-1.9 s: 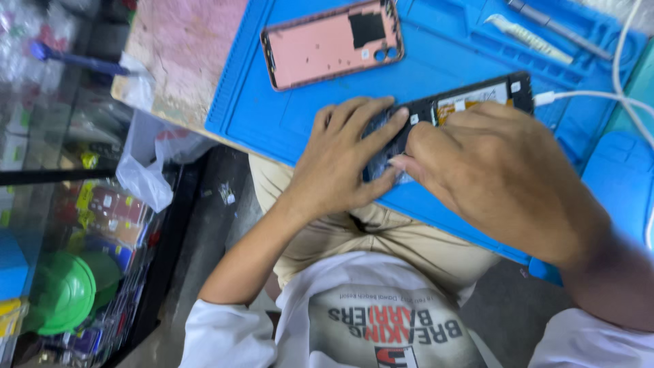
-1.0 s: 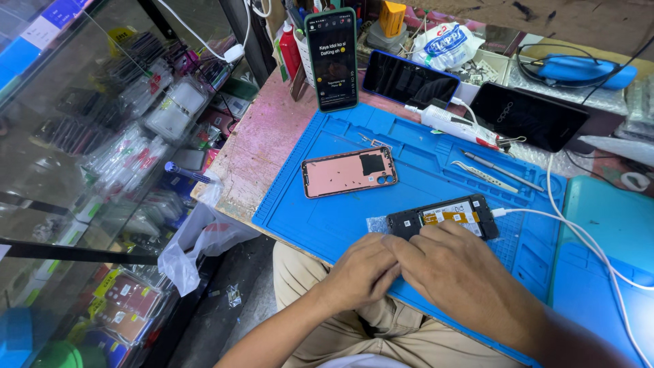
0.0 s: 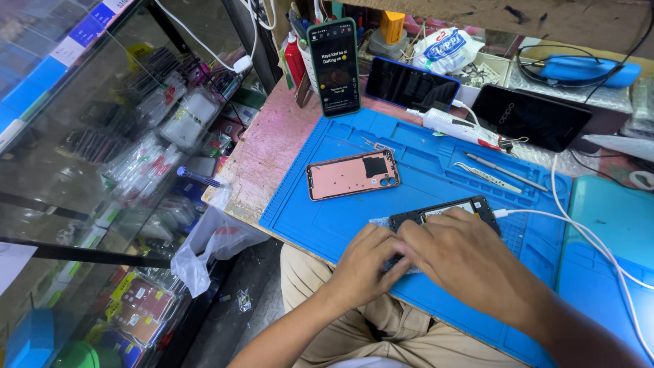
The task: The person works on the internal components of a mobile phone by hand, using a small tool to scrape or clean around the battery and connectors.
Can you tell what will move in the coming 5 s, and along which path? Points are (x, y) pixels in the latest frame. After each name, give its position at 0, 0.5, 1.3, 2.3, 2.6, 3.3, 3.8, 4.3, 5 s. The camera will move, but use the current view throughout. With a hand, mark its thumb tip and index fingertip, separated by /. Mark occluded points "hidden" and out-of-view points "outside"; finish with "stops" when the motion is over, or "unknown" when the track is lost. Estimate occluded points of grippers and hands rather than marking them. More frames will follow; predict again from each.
left hand: (408, 265)/(406, 248) (408, 268)/(409, 224) (406, 266)/(406, 225) (407, 263)/(407, 253) (363, 215)/(362, 204) (391, 259)/(399, 226) (390, 258)/(398, 226) (391, 259)/(397, 227) (396, 262)/(403, 229)
right hand: (406, 254)/(420, 246) (413, 264)/(402, 240) (426, 265)/(405, 237) (428, 257)/(413, 239) (436, 246)/(444, 230) (428, 264)/(430, 253) (423, 260)/(432, 250) (422, 263)/(434, 252) (416, 256)/(433, 248)

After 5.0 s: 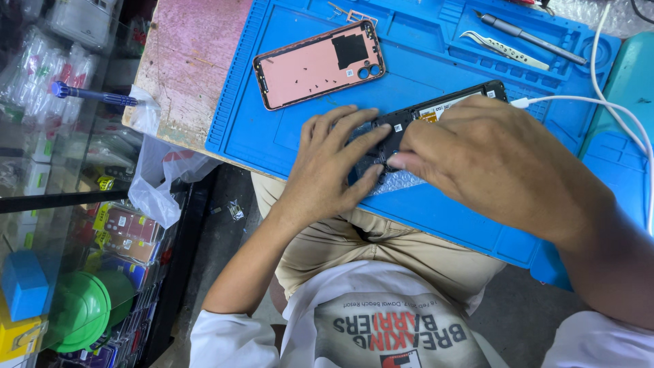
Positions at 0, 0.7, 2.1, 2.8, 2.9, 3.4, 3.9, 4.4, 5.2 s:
opened black smartphone: (442, 123) (445, 117) (514, 108) (490, 111) (491, 114) (498, 114) (495, 110) (444, 144) (427, 131)
small red-capped screwdriver: hidden hidden hidden hidden hidden hidden hidden (484, 130) (447, 144)
left hand: (379, 171)/(386, 128) (402, 175)/(395, 152) (409, 167)/(416, 141) (396, 170)/(395, 117) (392, 170)/(395, 115) (397, 168)/(402, 125) (399, 166)/(406, 139) (336, 98)/(324, 92) (378, 174)/(378, 115)
right hand: (403, 168)/(427, 153) (409, 177)/(388, 144) (438, 179)/(420, 147) (425, 174)/(428, 154) (433, 184)/(427, 154) (422, 194)/(425, 154) (429, 178)/(436, 167) (452, 137)/(473, 125) (423, 149)/(436, 133)

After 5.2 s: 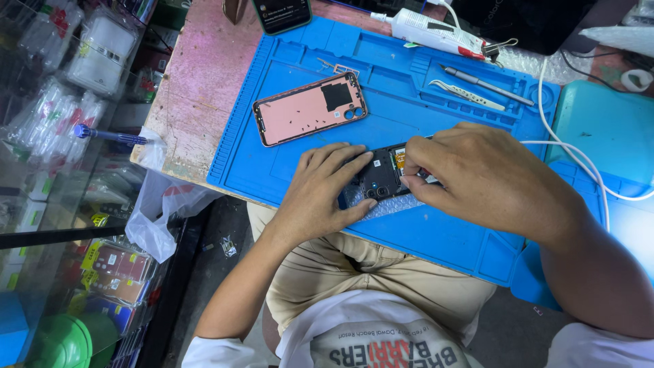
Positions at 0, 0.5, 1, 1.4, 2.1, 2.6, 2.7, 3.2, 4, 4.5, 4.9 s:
opened black smartphone: (411, 168) (410, 165) (406, 163) (422, 151) (502, 135) stops
left hand: (370, 206)/(369, 154) (367, 207)/(368, 155) (369, 206)/(365, 154) (408, 197)/(413, 179) (494, 34)/(525, 23) (615, 185)/(643, 167) outside outside (436, 144)/(462, 99) (413, 211)/(407, 193) (383, 216)/(385, 203)
right hand: (408, 183)/(419, 169) (409, 197)/(418, 185) (391, 189)/(386, 176) (411, 180)/(400, 157) (423, 148)/(426, 141) (426, 85)/(431, 75) (431, 70)/(437, 60) (440, 88)/(444, 78) (407, 156)/(406, 145) (408, 193)/(391, 166) (383, 207)/(364, 175)

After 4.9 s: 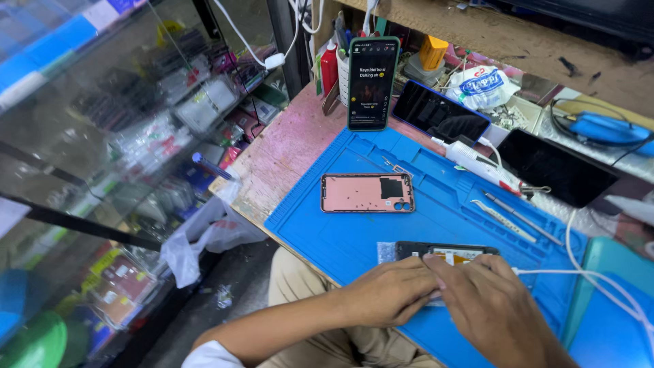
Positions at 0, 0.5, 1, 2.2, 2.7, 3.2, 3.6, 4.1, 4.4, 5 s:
opened black smartphone: (448, 262) (448, 262) (448, 262) (479, 254) (461, 260) (459, 266) (463, 265) (465, 262) (465, 267) (460, 265)
small red-capped screwdriver: hidden hidden hidden hidden (489, 275) (484, 272) (493, 277) (516, 272) (510, 288) (504, 288)
left hand: (436, 299)/(441, 287) (445, 284)/(452, 274) (456, 287)/(461, 255) (453, 289)/(447, 237) (440, 295)/(439, 261) (432, 279)/(433, 269) (422, 274)/(430, 261) (439, 293)/(446, 279) (438, 297)/(440, 289) (437, 291)/(436, 277)
right hand: (440, 290)/(430, 257) (403, 227)/(406, 203) (459, 281)/(463, 261) (475, 279)/(476, 260) (474, 287)/(482, 272) (478, 283)/(493, 267) (479, 287)/(490, 277) (496, 285)/(512, 273) (499, 299)/(514, 289) (493, 296)/(505, 284)

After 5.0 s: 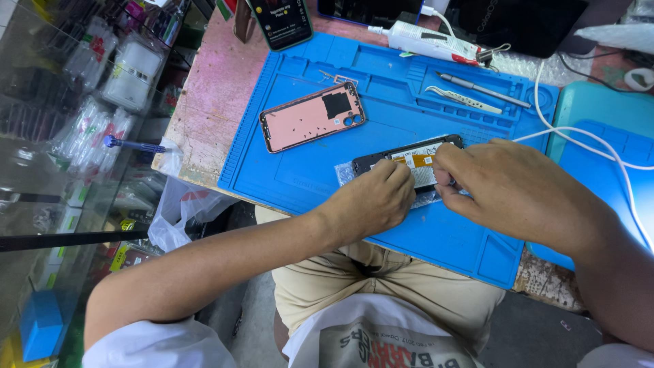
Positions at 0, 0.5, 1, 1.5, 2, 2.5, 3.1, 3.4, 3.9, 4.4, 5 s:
opened black smartphone: (411, 168) (411, 168) (411, 168) (392, 183) (388, 187) (389, 186) (389, 187) (389, 185) (392, 189) (380, 176) (400, 167)
small red-capped screwdriver: (450, 182) (458, 177) (499, 125) (473, 136) (453, 142) (451, 144) (450, 141) (447, 136) (452, 138) (514, 162) (437, 161)
bubble wrap sheet: (419, 195) (419, 195) (419, 195) (429, 186) (412, 186) stops
left hand: (391, 202)/(388, 189) (346, 144)/(338, 131) (341, 142)/(340, 119) (391, 215)/(400, 173) (384, 216)/(393, 174) (382, 216)/(391, 174) (383, 215)/(391, 173) (382, 215)/(392, 173) (372, 221)/(375, 168) (359, 204)/(358, 173) (361, 175)/(363, 154)
right hand: (440, 193)/(450, 177) (444, 187)/(459, 173) (489, 132)/(507, 110) (463, 139)/(480, 132) (439, 148)/(453, 138) (444, 156)/(451, 143) (440, 149)/(447, 136) (435, 140)/(450, 131) (441, 138)/(452, 117) (401, 203)/(406, 182) (409, 176)/(413, 162)

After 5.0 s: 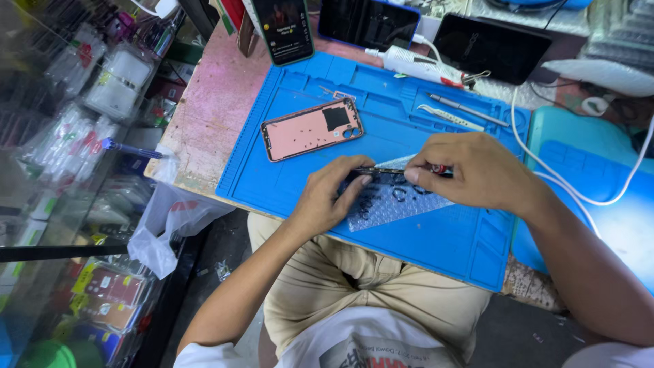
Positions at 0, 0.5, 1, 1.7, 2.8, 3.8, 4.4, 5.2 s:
opened black smartphone: (401, 176) (409, 178) (397, 186) (393, 181) (388, 190) (395, 177) stops
small red-capped screwdriver: (437, 169) (419, 154) (418, 145) (415, 127) hidden (406, 123) (406, 127) (445, 131)
left hand: (368, 181)/(370, 161) (367, 181)/(370, 163) (364, 181)/(360, 160) (355, 174)/(350, 137) (354, 181)/(355, 161) (356, 167)/(358, 148) stops
right hand: (413, 181)/(415, 170) (396, 175)/(409, 174) (395, 172)/(408, 171) (396, 154)/(407, 156) (386, 164)/(403, 166) (390, 149)/(411, 152) (390, 156)/(407, 157) (418, 161)/(424, 142)

